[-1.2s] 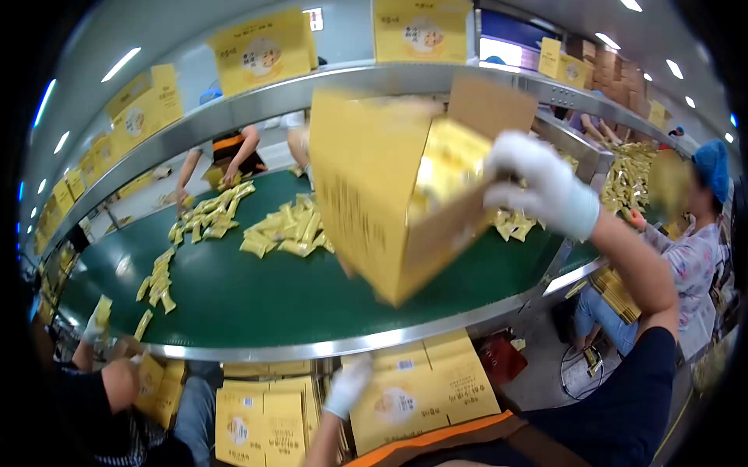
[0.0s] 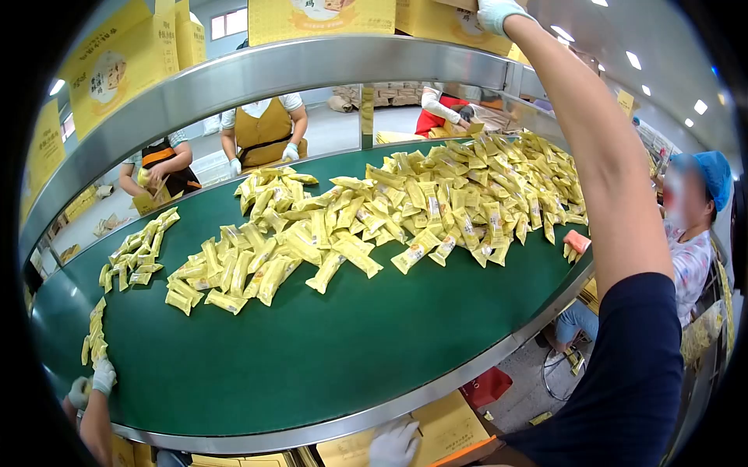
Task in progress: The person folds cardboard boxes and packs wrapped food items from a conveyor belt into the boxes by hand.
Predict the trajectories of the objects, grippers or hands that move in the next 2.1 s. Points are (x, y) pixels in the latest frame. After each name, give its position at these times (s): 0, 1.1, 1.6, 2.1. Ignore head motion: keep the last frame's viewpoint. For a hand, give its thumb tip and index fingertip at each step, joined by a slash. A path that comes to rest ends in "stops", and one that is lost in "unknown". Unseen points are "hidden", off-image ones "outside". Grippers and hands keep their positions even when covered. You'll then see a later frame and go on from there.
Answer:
flattened yellow cardboard box: (418, 439) (404, 449) (412, 463) (421, 456)
left hand: (416, 442)/(414, 424) outside outside outside
right hand: (470, 11)/outside (475, 438)/(477, 416) (528, 434)/(546, 405) (519, 425)/(520, 421)

